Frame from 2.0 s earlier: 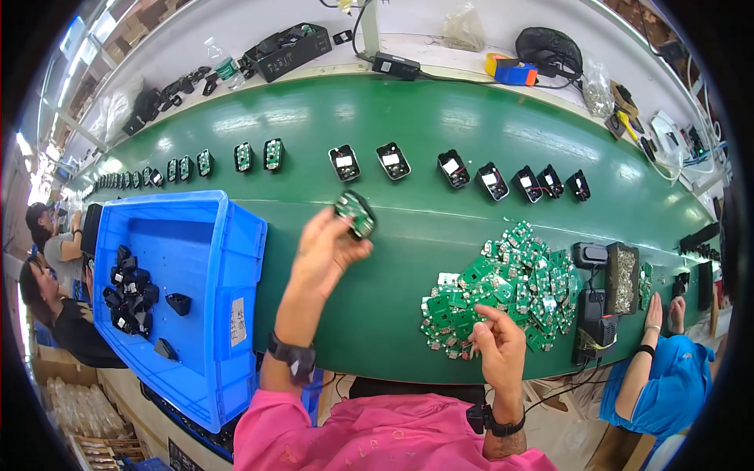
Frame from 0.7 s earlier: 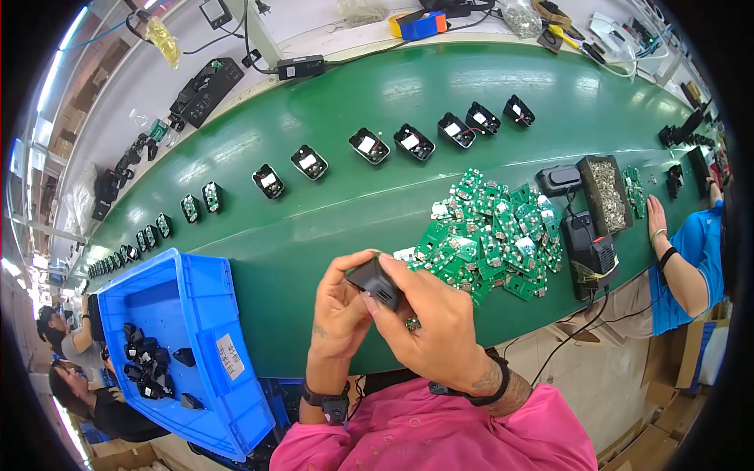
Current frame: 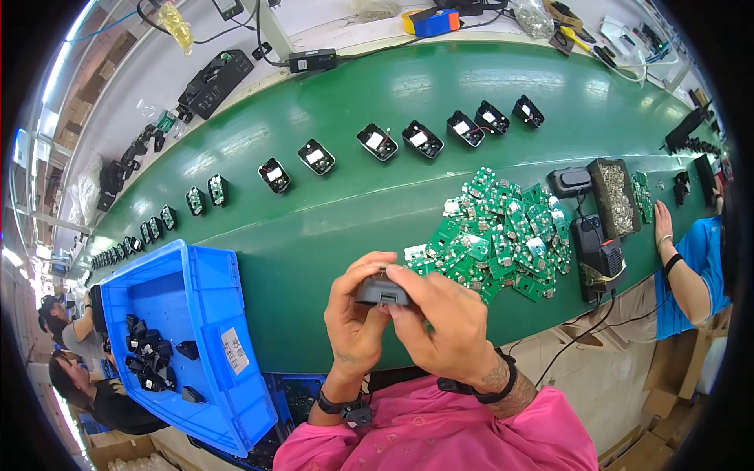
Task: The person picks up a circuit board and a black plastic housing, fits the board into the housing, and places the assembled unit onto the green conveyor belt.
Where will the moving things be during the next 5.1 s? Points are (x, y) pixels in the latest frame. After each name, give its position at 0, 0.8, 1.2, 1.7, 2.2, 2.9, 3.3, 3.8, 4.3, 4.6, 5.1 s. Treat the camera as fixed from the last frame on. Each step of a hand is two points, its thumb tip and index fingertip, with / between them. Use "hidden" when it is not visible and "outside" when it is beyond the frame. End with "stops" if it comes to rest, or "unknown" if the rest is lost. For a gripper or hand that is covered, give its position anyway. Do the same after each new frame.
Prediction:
black housing with fitted circuit board: (383, 290) (307, 240) (243, 173) (239, 176) (232, 183) stops
black plastic housing: (275, 175) (275, 175) (275, 175) (265, 178) (317, 267) (394, 282) (400, 280) (408, 286) (411, 286) (415, 285) (405, 280)
green circuit board: hidden hidden hidden hidden (468, 211) (411, 294) (413, 292) (420, 284) (419, 299) (421, 298) (416, 294)
left hand: (395, 298)/(374, 263) (310, 249)/(316, 225) (249, 195)/(251, 166) (282, 199)/(260, 161) (314, 266)/(342, 232) (418, 299)/(417, 288) (423, 297)/(420, 287) (431, 303)/(414, 257) (436, 319)/(415, 264) (426, 304)/(415, 258) (415, 302)/(400, 254)
right hand: (401, 302)/(395, 264) (375, 303)/(376, 272) (423, 307)/(424, 285) (460, 256)/(441, 229) (472, 215)/(472, 212) (423, 289)/(423, 279) (426, 283)/(426, 275) (429, 280)/(432, 266) (428, 288)/(434, 277) (438, 285)/(441, 278) (435, 295)/(432, 291)

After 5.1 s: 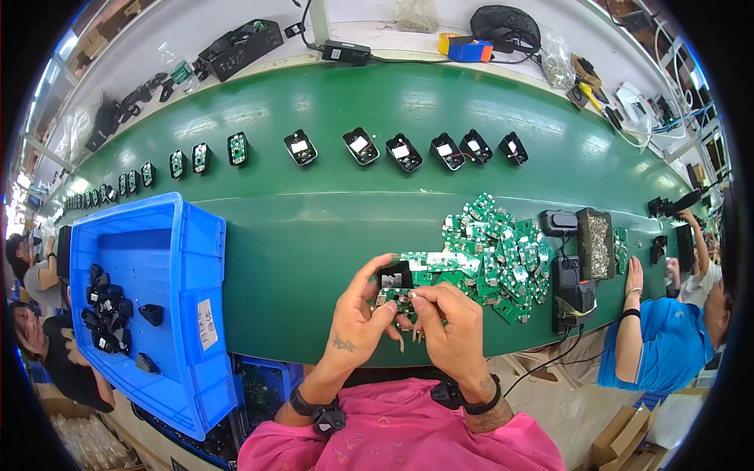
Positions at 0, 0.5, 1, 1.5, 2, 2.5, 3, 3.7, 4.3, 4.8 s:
black plastic housing: (395, 280) (390, 277) (400, 278) (394, 277) (400, 275) (402, 275) (407, 279) (402, 275) (397, 286) (416, 280)
green circuit board: (397, 298) (400, 294) (408, 294) (404, 293) (407, 293) (408, 293) (410, 293) (408, 288) (397, 293) (416, 287)
left hand: (394, 305)/(388, 256) (394, 303)/(383, 257) (403, 305)/(388, 256) (395, 306)/(380, 261) (401, 305)/(397, 261) (398, 307)/(395, 258) (402, 308)/(400, 256) (401, 301)/(394, 259) (397, 306)/(396, 266) (396, 297)/(405, 259)
right hand: (417, 301)/(415, 298) (412, 314)/(410, 308) (413, 311)/(411, 305) (415, 308)/(415, 307) (421, 305)/(421, 301) (421, 306)/(422, 304) (422, 306)/(423, 306) (417, 301)/(421, 300) (398, 304)/(401, 303) (419, 301)/(424, 309)

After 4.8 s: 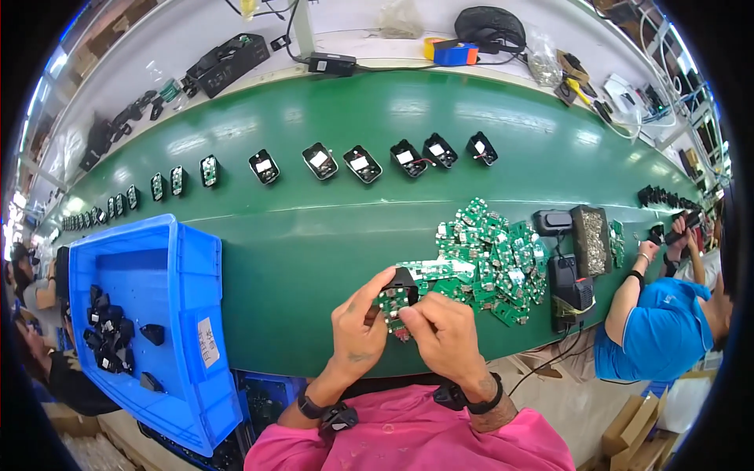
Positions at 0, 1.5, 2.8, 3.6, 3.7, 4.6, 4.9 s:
black plastic housing: (398, 293) (383, 285) (265, 162) (244, 173) stops
green circuit board: (396, 301) (383, 289) (265, 161) (244, 173) stops
black plastic housing: (319, 161) (319, 161) (298, 167) (364, 310) (364, 310) (359, 296) (362, 298)
green circuit board: hidden hidden (418, 276) (396, 282) (396, 283) (386, 306) (388, 310)
left hand: (382, 309)/(387, 271) (385, 287)/(387, 258) (310, 184)/(290, 144) (376, 300)/(395, 312) (377, 301)/(396, 311) (399, 328)/(378, 271) (393, 332)/(381, 267)
right hand: (404, 314)/(410, 321) (398, 285)/(398, 255) (410, 301)/(413, 279) (412, 292)/(415, 279) (411, 294)/(414, 281) (403, 321)/(399, 315) (406, 316)/(404, 312)

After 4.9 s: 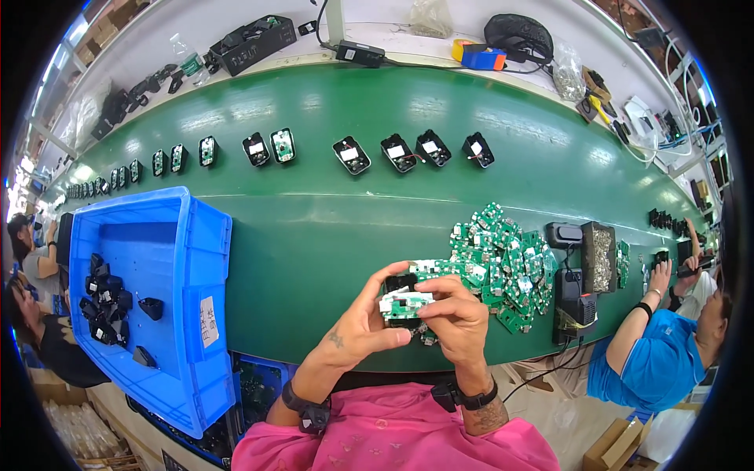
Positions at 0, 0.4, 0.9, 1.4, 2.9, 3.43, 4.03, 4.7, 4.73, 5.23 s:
black plastic housing: (401, 291) (401, 290) (406, 298) (399, 288) (393, 284) (386, 295) (401, 290) stops
green circuit board: (405, 306) (400, 301) (402, 304) (399, 299) (403, 296) (401, 299) (404, 302) (407, 289) stops
left hand: (411, 330)/(404, 262) (403, 313)/(402, 264) (409, 315)/(412, 277) (402, 308)/(402, 268) (397, 316)/(402, 274) (404, 314)/(407, 268) (409, 311)/(411, 273) (394, 307)/(404, 271) (395, 306)/(405, 272) (396, 294)/(400, 264)
right hand: (422, 315)/(422, 310) (410, 315)/(407, 302) (412, 307)/(414, 299) (410, 312)/(408, 300) (408, 317)/(413, 318) (430, 286)/(429, 286) (411, 307)/(423, 322) (411, 296)/(422, 305) (411, 296)/(422, 305) (411, 287)/(408, 260)

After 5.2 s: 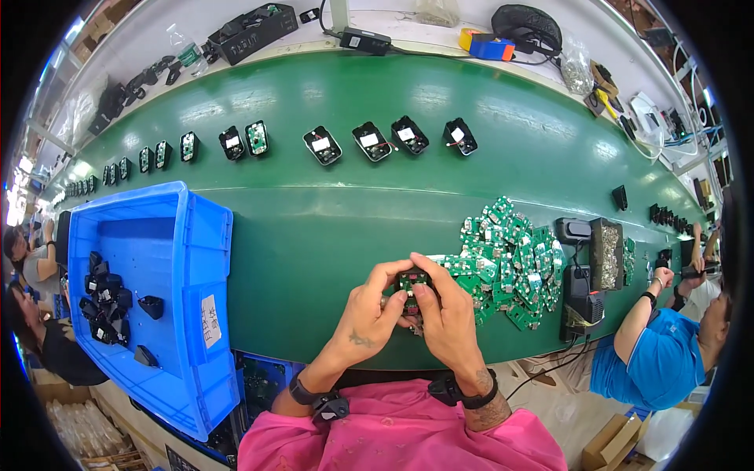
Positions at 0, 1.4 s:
black plastic housing: (412, 286) (288, 134)
green circuit board: (412, 285) (288, 132)
left hand: (404, 295)/(408, 261) (328, 169)/(303, 133)
right hand: (420, 287)/(417, 258) (444, 279)/(438, 257)

